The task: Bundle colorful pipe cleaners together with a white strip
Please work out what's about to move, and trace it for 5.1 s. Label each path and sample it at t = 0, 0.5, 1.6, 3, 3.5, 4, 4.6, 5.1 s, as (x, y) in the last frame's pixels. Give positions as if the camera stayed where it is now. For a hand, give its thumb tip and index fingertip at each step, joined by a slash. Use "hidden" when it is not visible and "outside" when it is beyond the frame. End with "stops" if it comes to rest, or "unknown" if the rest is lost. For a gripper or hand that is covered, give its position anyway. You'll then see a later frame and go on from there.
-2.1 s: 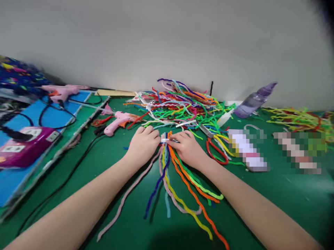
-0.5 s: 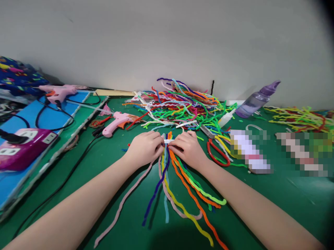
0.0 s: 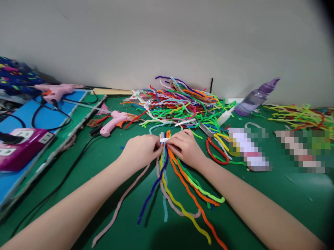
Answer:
bundle of colorful pipe cleaners with white strip: (168, 174) (168, 175) (169, 176) (172, 177) (175, 175) (172, 175) stops
left hand: (162, 147)/(156, 150) (155, 165)/(144, 167) (158, 150)/(156, 147) (161, 151)/(156, 151) (165, 150)/(157, 152) (163, 147)/(162, 147) (166, 152)/(161, 152) (165, 152)/(160, 151)

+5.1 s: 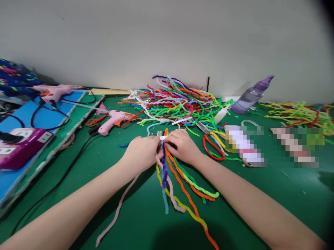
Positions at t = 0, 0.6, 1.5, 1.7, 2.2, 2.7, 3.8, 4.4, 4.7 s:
left hand: (162, 149)/(156, 148) (157, 151)/(158, 152) (141, 188)/(153, 181) (143, 190)/(149, 178) (159, 146)/(155, 148) (146, 156)/(160, 151) (149, 151)/(146, 153) (156, 158)/(153, 162) (162, 153)/(158, 155)

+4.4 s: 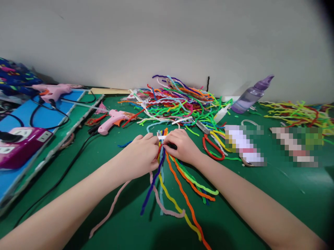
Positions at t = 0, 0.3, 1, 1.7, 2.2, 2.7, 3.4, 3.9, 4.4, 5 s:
left hand: (156, 158)/(152, 162) (162, 153)/(157, 154) (160, 149)/(153, 153) (143, 176)/(141, 172) (148, 163)/(142, 167) (148, 165)/(139, 160) (145, 159)/(139, 162) (140, 167)/(136, 173) unknown
right hand: (166, 145)/(166, 146) (166, 145)/(168, 145) (166, 145)/(169, 146) (167, 144)/(168, 146) (167, 144)/(168, 146) (167, 144)/(168, 146) (167, 144)/(168, 146) (167, 144)/(168, 146) (165, 146)/(164, 147) (163, 152)/(159, 153)

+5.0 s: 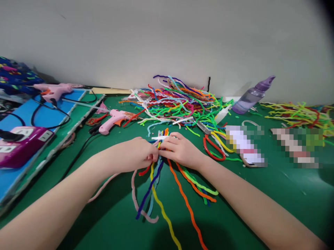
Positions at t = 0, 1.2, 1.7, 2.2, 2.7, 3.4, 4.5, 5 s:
left hand: (150, 158)/(152, 166) (149, 174)/(153, 161) (154, 168)/(155, 163) (152, 154)/(154, 151) (153, 163)/(149, 163) (168, 198)/(152, 196) (161, 153)/(157, 151) (154, 154)/(156, 151)

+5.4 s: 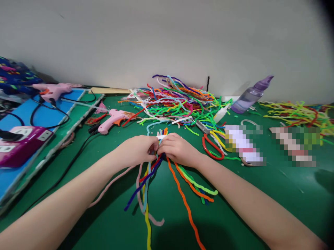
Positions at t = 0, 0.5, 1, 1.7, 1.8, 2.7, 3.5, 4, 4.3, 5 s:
left hand: (154, 155)/(154, 152) (152, 155)/(154, 153) (155, 155)/(155, 151) (158, 154)/(157, 152) (159, 153)/(157, 152) (162, 153)/(158, 152) (156, 149)/(158, 148) (156, 150)/(158, 147) (156, 151)/(158, 147) (153, 143)/(154, 143)
right hand: (164, 150)/(158, 155) (163, 152)/(163, 158) (165, 151)/(162, 158) (170, 140)/(164, 139) (170, 140)/(164, 139) (170, 142)/(163, 142) (170, 142)/(165, 141) (167, 142)/(164, 142) (168, 141)/(163, 142) (169, 145)/(164, 142)

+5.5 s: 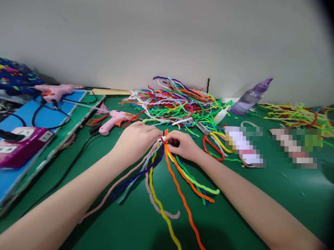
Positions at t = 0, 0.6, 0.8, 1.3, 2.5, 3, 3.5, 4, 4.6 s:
bundle of colorful pipe cleaners with white strip: (160, 170) (160, 170) (160, 170) (160, 171) (161, 171) (164, 172) (168, 172) (163, 171) (163, 172)
left hand: (160, 137)/(160, 138) (161, 143)/(159, 145) (164, 136)/(165, 129) (158, 154)/(151, 154) (159, 154)/(147, 159) (168, 172)/(148, 180) (172, 203)/(162, 201) (161, 154)/(156, 156) (157, 152)/(157, 153)
right hand: (170, 146)/(165, 143) (165, 146)/(162, 145) (165, 146)/(163, 146) (165, 146)/(162, 146) (164, 148)/(162, 149) (164, 146)/(163, 147) (164, 145)/(163, 147) (166, 148)/(166, 147) (163, 159)/(167, 145)

